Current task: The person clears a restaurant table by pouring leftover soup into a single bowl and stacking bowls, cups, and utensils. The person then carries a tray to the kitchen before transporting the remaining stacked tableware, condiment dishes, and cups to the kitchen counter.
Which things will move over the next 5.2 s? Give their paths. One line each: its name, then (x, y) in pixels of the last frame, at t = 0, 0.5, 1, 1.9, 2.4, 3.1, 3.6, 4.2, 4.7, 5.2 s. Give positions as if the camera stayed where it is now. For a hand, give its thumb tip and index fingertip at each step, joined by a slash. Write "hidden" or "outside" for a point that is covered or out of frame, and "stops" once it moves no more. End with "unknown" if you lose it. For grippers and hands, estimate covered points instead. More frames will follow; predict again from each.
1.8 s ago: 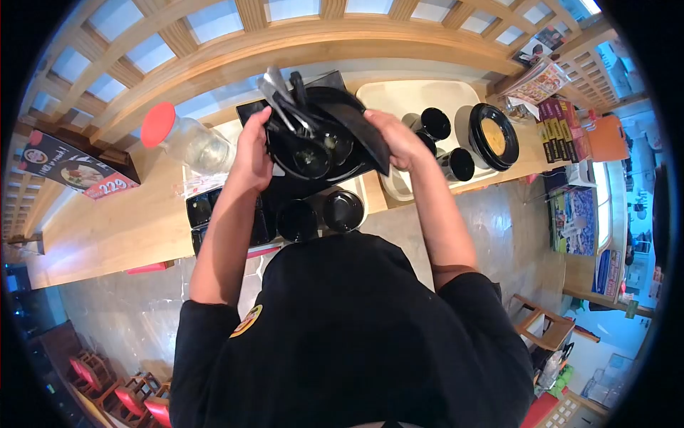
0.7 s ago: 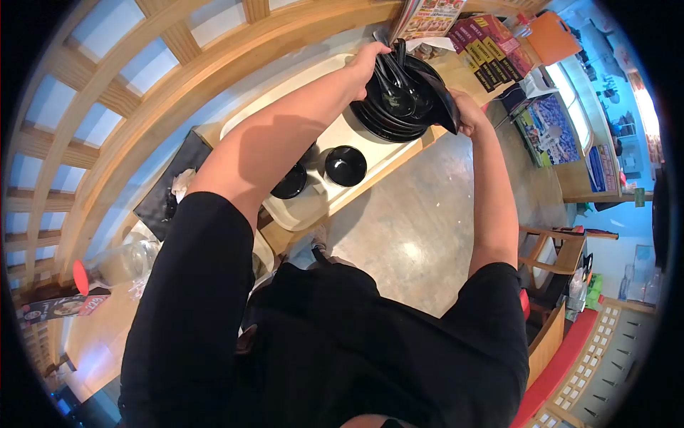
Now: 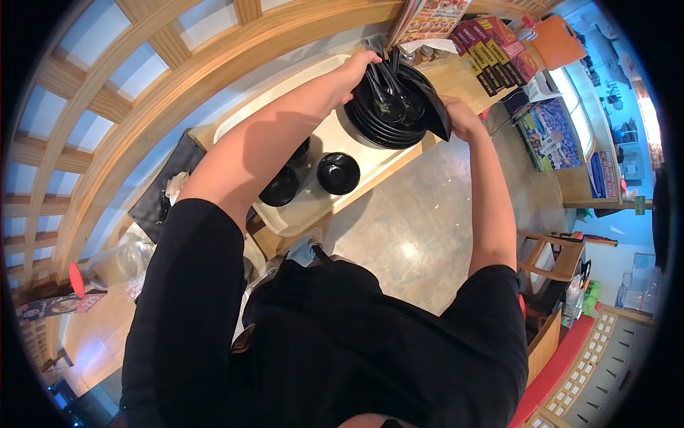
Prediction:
black bowl holding spoons and a boat-shaped dish: (395, 98) (395, 97) (401, 96) (189, 203) (164, 232) (168, 226) (162, 225) stops
stack of black bowls: (385, 126) (385, 125) (394, 127) (211, 255) (187, 254) (192, 246) (187, 252) stops
black cup: (278, 186) (278, 186) (278, 186) (278, 186) (278, 186) (278, 186) (266, 198) (237, 246) (101, 297) (118, 254)
clear pitcher with red lid: (113, 269) (113, 269) (113, 269) (113, 269) (113, 269) (113, 269) (113, 269) (113, 269) (105, 265) (100, 273)
left hand: (385, 60)/(386, 72) (382, 63)/(369, 78) (382, 57)/(381, 79) (107, 178)/(160, 186) (124, 233)/(153, 225) (136, 246)/(152, 240) (137, 303)/(138, 282) (121, 317)/(114, 310) (108, 283)/(89, 271) (105, 287)/(84, 277)
right hand: (435, 100)/(423, 100) (441, 94)/(428, 102) (448, 93)/(424, 99) (249, 153)/(229, 157) (181, 192)/(182, 210) (171, 182)/(185, 192) (283, 195)/(248, 185) (236, 275)/(207, 225) (107, 322)/(74, 294) (124, 266)/(107, 248)

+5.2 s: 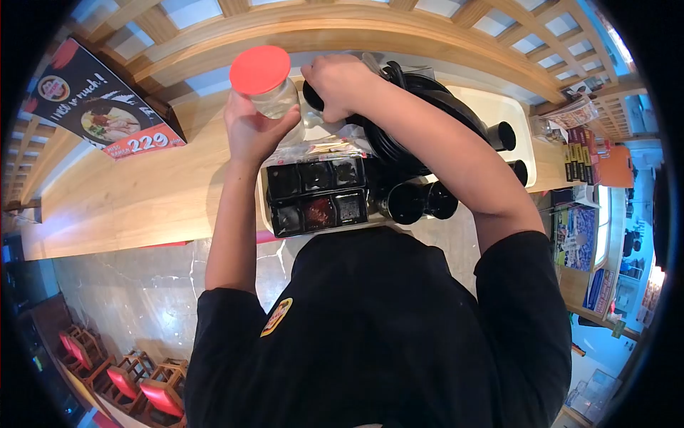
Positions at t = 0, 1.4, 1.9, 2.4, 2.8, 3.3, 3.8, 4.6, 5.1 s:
black cup: (499, 137) (499, 137) (499, 137) (501, 133) (529, 84) (354, 89) (351, 90) (334, 124) (334, 135)
bundle of wrapped straws: (315, 149) (308, 151) (305, 150) (305, 150) (305, 150) (305, 150) (305, 150) (268, 153) (269, 152)
left hand: (302, 109)/(270, 74) (327, 160)/(328, 149) (237, 151)/(227, 145) (236, 144)/(227, 139) (242, 121)/(237, 113) unknown
right hand: (333, 111)/(321, 79) (341, 117)/(312, 85) (501, 87)/(506, 69) (513, 147)/(515, 119) (557, 100)/(557, 57) (328, 85)/(372, 49) (311, 96)/(345, 86) (319, 147)/(346, 101) (325, 156)/(355, 116)

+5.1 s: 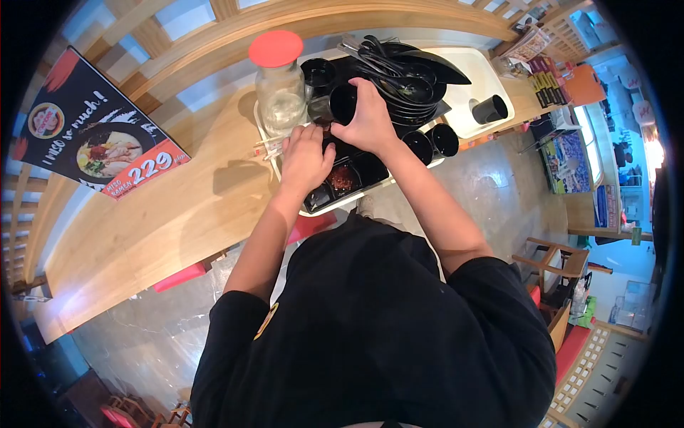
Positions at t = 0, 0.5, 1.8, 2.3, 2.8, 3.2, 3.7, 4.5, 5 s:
black cup: (340, 105) (341, 101) (464, 135) (458, 134) stops
black cup: (489, 109) (489, 109) (489, 109) (494, 109) (507, 51) (355, 58) (336, 98) (342, 94) (342, 94)
bundle of wrapped straws: (276, 144) (313, 135) stops
left hand: (333, 147)/(323, 130) (299, 127)/(261, 112) (443, 166)/(441, 122) (447, 156)/(440, 117) (307, 166)/(281, 152) (287, 168)/(261, 155) (274, 160)/(256, 151) (256, 148)/(251, 141) (253, 169)/(260, 163)
right hand: (339, 121)/(357, 81) (349, 118)/(364, 75) (471, 144)/(489, 113) (497, 106)/(517, 95) (511, 61)/(516, 31) (374, 61)/(368, 21) (345, 109)/(340, 78) (549, 91)/(553, 81) (485, 131)/(481, 139)

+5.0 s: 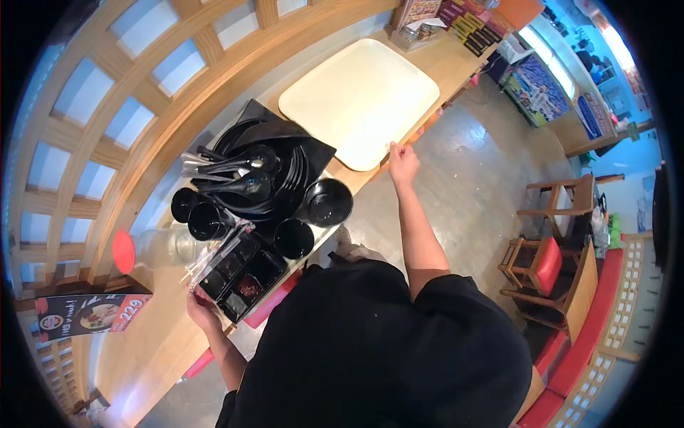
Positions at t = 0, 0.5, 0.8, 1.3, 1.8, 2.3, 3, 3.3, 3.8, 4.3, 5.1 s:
cream plastic tray: (359, 103) (363, 99) (365, 102) (412, 132) (494, 165) (551, 158) (572, 104) (572, 81) (565, 52) (563, 22) outside
left hand: (191, 294)/(196, 284) (205, 291)/(206, 283) (205, 291)/(205, 285) (203, 324)/(200, 320) (331, 279)/(329, 281) (474, 126)/(473, 128) (556, 88)/(554, 92) (557, 75)/(555, 76) (554, 44)/(555, 48) (538, 45)/(537, 45) (535, 36)/(533, 36)
right hand: (396, 145)/(397, 154) (359, 161)/(364, 157) (385, 147)/(395, 139) (454, 166)/(448, 163) (506, 204)/(503, 201) (555, 191)/(552, 188) (580, 127)/(577, 125) (584, 101)/(579, 100) (573, 72)/(571, 72) (568, 36)/(567, 35) (535, 3)/(537, 5)

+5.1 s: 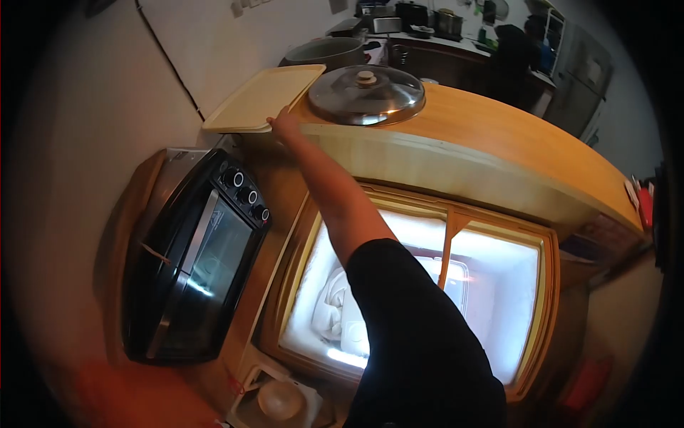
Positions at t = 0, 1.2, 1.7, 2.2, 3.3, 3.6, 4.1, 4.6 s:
left hand: (288, 389)/(285, 390) outside outside unknown

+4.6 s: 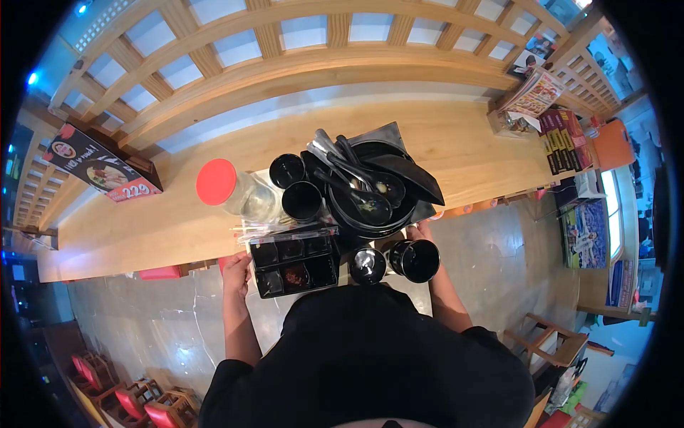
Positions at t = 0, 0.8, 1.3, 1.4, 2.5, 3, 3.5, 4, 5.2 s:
black bowl holding spoons and a boat-shaped dish: (373, 186) (375, 185) (371, 191) (372, 193) (379, 195) (382, 197) (410, 193) (457, 183) (513, 234)
stack of black bowls: (370, 219) (368, 216) (374, 218) (372, 222) (375, 226) (376, 229) (402, 221) (446, 208) (490, 253)
black cup: (287, 171) (287, 172) (287, 172) (288, 173) (294, 176) (296, 176) (325, 172) (384, 156) (474, 166)
black cup: (417, 260) (404, 253) (398, 252) (396, 253) (424, 269) (422, 272) (439, 260) (470, 249) (482, 312)
black cup: (302, 201) (299, 200) (298, 200) (298, 201) (310, 205) (311, 207) (336, 201) (392, 185) (465, 197)
clear pitcher with red lid: (239, 193) (240, 194) (241, 194) (239, 194) (249, 195) (248, 195) (273, 191) (339, 167) (446, 141)
cream tray loaded with black tableware: (333, 229) (329, 230) (324, 226) (322, 227) (338, 234) (338, 236) (362, 232) (408, 217) (456, 235)
bundle of wrapped straws: (284, 229) (283, 231) (280, 227) (282, 228) (290, 236) (292, 237) (322, 234) (377, 214) (438, 203)
left hand: (251, 254)/(252, 256) (249, 237)/(270, 240) (256, 234)/(273, 233) (257, 233)/(273, 233) (250, 242)/(260, 246) (249, 239)/(258, 236) (280, 238)/(289, 235) (324, 221)/(327, 220) (395, 179)/(389, 191)
right hand: (411, 229)/(411, 212) (406, 226)/(404, 229) (405, 225)/(404, 225) (404, 229)/(403, 229) (415, 237)/(411, 228) (416, 239)/(413, 228) (439, 224)/(438, 213) (478, 214)/(478, 203) (505, 281)/(513, 267)

